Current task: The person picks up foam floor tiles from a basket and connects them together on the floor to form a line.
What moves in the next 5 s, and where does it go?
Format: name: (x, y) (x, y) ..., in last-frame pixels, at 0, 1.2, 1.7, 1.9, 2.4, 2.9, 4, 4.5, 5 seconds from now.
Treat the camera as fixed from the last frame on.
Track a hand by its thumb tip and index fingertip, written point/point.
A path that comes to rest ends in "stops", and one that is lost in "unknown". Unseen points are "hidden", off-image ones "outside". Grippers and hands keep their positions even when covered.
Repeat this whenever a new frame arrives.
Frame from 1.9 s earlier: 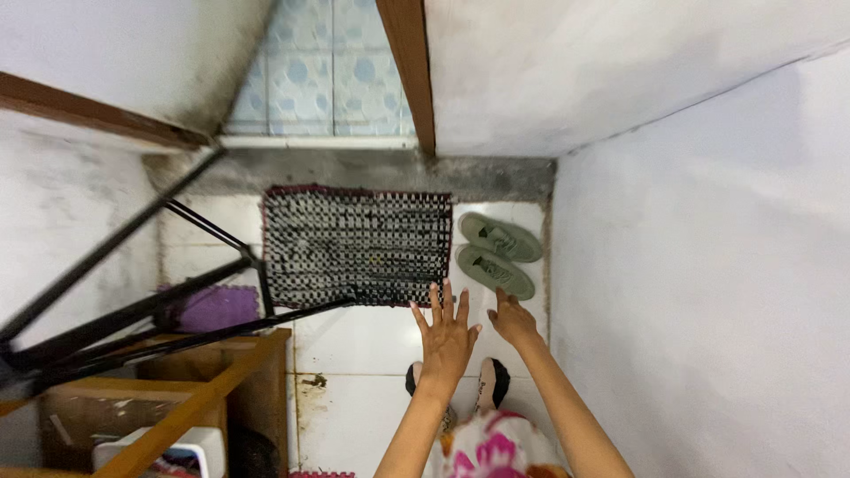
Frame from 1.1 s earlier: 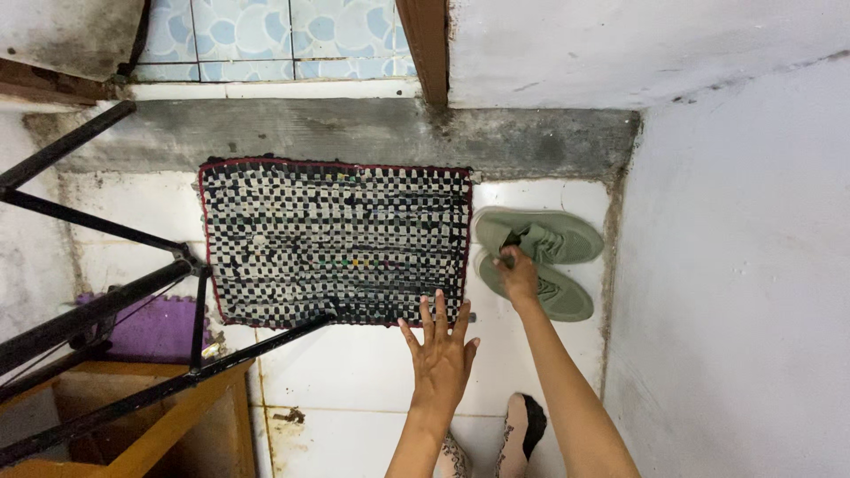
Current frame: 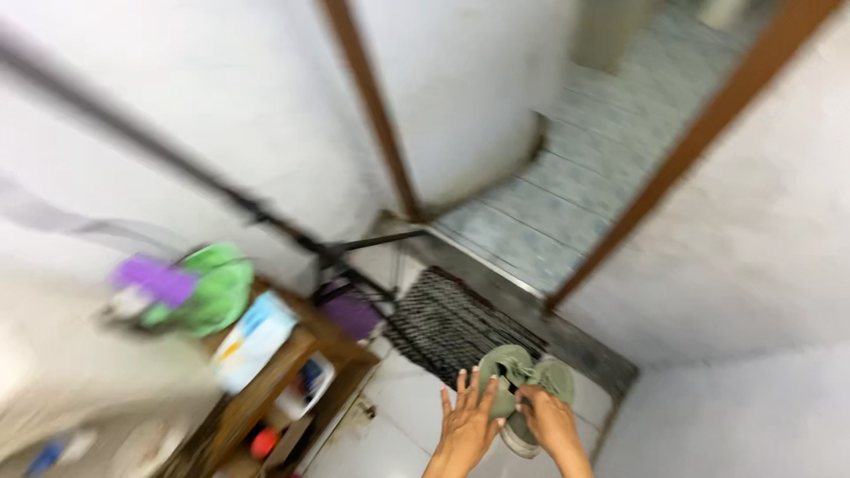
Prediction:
pair of green sneakers: (526, 392) outside outside outside outside outside outside outside outside
left hand: (502, 424)/(491, 377) (119, 441)/(83, 424) outside outside outside outside outside outside outside
right hand: (522, 408)/(521, 397) (114, 430)/(128, 424) outside outside outside outside outside outside outside

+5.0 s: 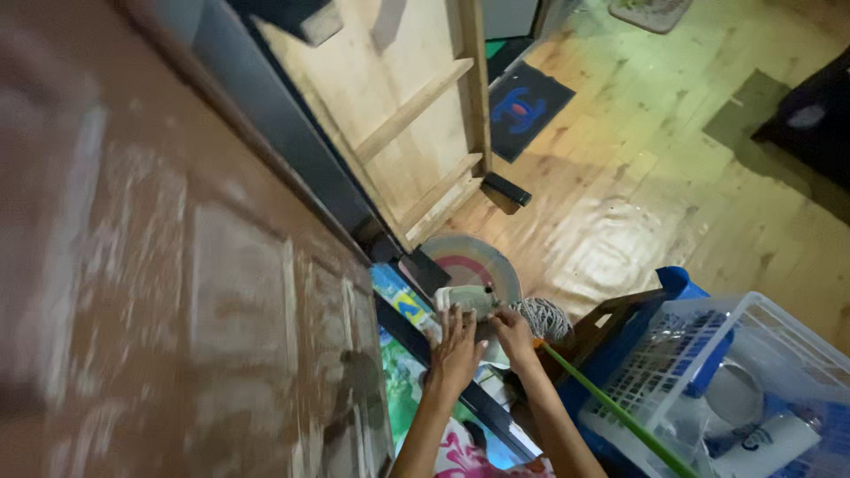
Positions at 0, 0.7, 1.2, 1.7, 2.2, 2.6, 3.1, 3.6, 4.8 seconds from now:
pair of green sneakers: (475, 319) (542, 222) (481, 199) stops
brown wooden door: (186, 292) (186, 292) (186, 292) (186, 292) (186, 292) (186, 292) (186, 292) (186, 292) (297, 180)
left hand: (486, 344)/(471, 310) (498, 325)/(489, 293) (457, 304)/(444, 275) (464, 276)/(445, 249) (489, 277)/(465, 248) (487, 283)/(460, 257) (365, 363)/(317, 372) outside (315, 473)/(277, 437)
right hand: (490, 316)/(491, 319) (520, 286)/(518, 290) (480, 272)/(485, 255) (478, 280)/(481, 248) (496, 275)/(500, 240) (479, 275)/(475, 241) (352, 348)/(312, 334) outside (333, 450)/(325, 444)

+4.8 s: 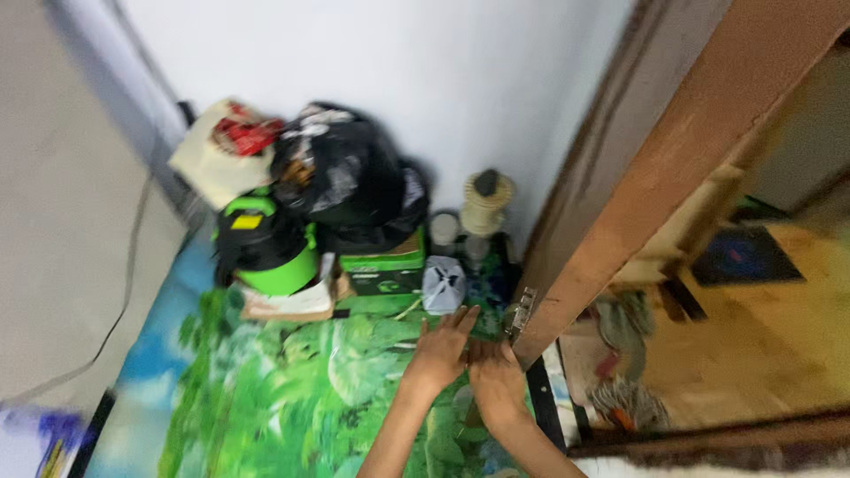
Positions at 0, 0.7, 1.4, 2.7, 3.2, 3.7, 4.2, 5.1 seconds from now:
brown wooden door: (644, 179) outside (847, 214) outside stops
left hand: (463, 357)/(472, 307) (660, 364)/(669, 315) (752, 398)/(783, 358) outside outside outside outside outside
right hand: (481, 363)/(480, 354) (667, 377)/(685, 370) (738, 400)/(757, 394) outside outside outside outside outside

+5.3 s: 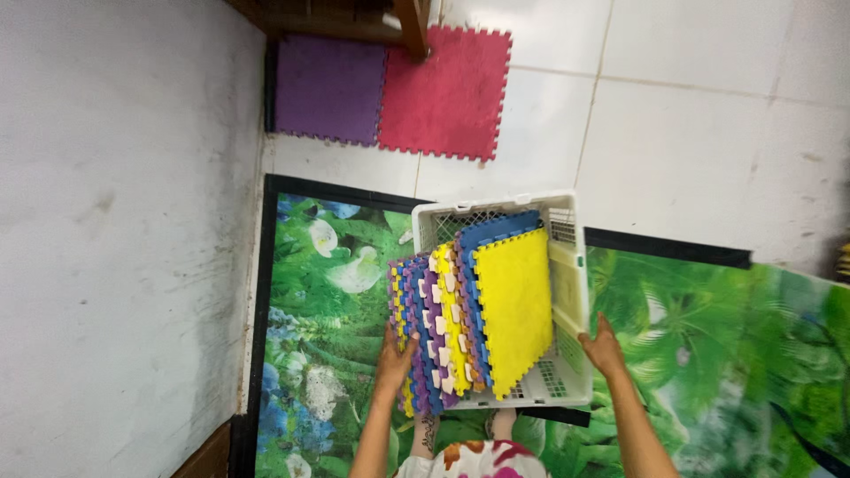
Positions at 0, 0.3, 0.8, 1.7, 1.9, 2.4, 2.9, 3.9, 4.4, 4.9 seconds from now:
white plastic basket: (502, 303) (500, 317) (471, 312) (359, 252) (359, 261) stops
stack of multicolored foam tiles: (445, 321) (442, 335) (418, 334) (410, 246) (396, 255) stops
yellow foam tile: (515, 309) (512, 323) (491, 319) (446, 250) (438, 254) stops
left hand: (417, 333)/(385, 319) (415, 342)/(400, 343) (378, 344)/(371, 340) (388, 295)/(360, 274) (389, 298)/(363, 278) (460, 366)/(419, 310) outside outside unknown
right hand: (571, 327)/(598, 300) (565, 330)/(579, 322) (552, 329)/(549, 321) (466, 259)/(466, 254) (469, 256)/(473, 243) (533, 301)/(557, 245) outside outside outside outside

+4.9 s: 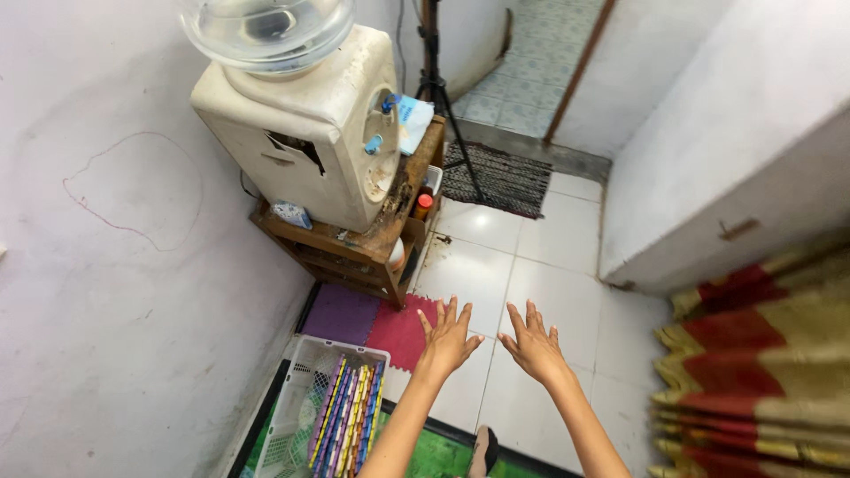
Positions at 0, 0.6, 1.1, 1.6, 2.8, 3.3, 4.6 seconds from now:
small cardboard box with red-capped bottle: (420, 218) (420, 218) (420, 218) (429, 241) (417, 216) (417, 216) hidden
left hand: (483, 338)/(468, 302) (461, 284)/(443, 267) (448, 280)/(431, 275) (448, 280)/(430, 278) (448, 296)/(434, 275) (480, 340)/(467, 315) (334, 438)/(318, 405)
right hand: (498, 335)/(511, 305) (465, 273)/(475, 252) (443, 248)/(451, 243) (431, 256)/(429, 259) (467, 274)/(475, 251) (499, 325)/(509, 301) (361, 432)/(372, 394)

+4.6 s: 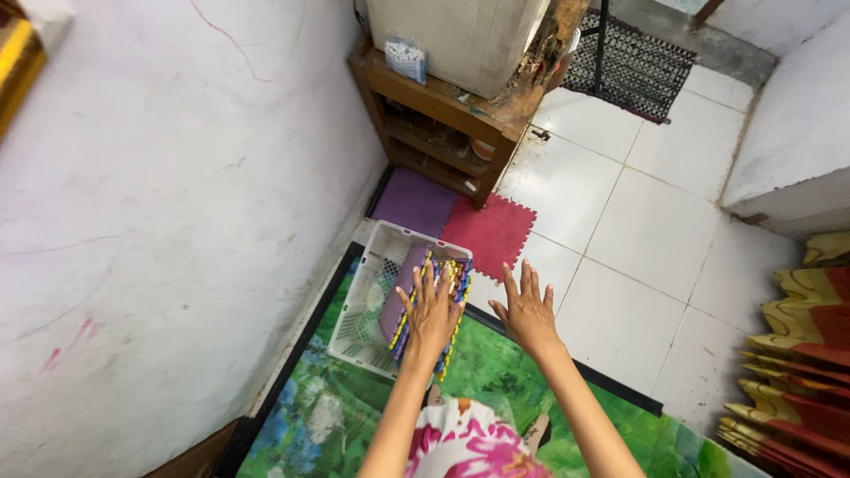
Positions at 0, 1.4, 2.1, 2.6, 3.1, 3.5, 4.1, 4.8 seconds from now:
stack of multicolored foam tiles: (426, 312) (425, 300) (428, 302) (429, 300) (433, 293) (449, 280) stops
yellow foam tile: (454, 332) (461, 301) (458, 314) (459, 311) (466, 297) (487, 284) (486, 299) (547, 280)
left hand: (460, 304)/(443, 268) (432, 251)/(423, 226) (419, 281)/(410, 261) (420, 284)/(408, 264) (419, 277)/(407, 256) (440, 276)/(423, 252) (486, 295)/(480, 267) (525, 321)/(518, 286)
right hand: (490, 302)/(506, 265) (460, 248)/(459, 231) (481, 271)/(470, 267) (459, 285)/(455, 286) (468, 278)/(466, 271) (484, 257)/(481, 247) (484, 280)/(482, 267) (586, 299)/(592, 279)

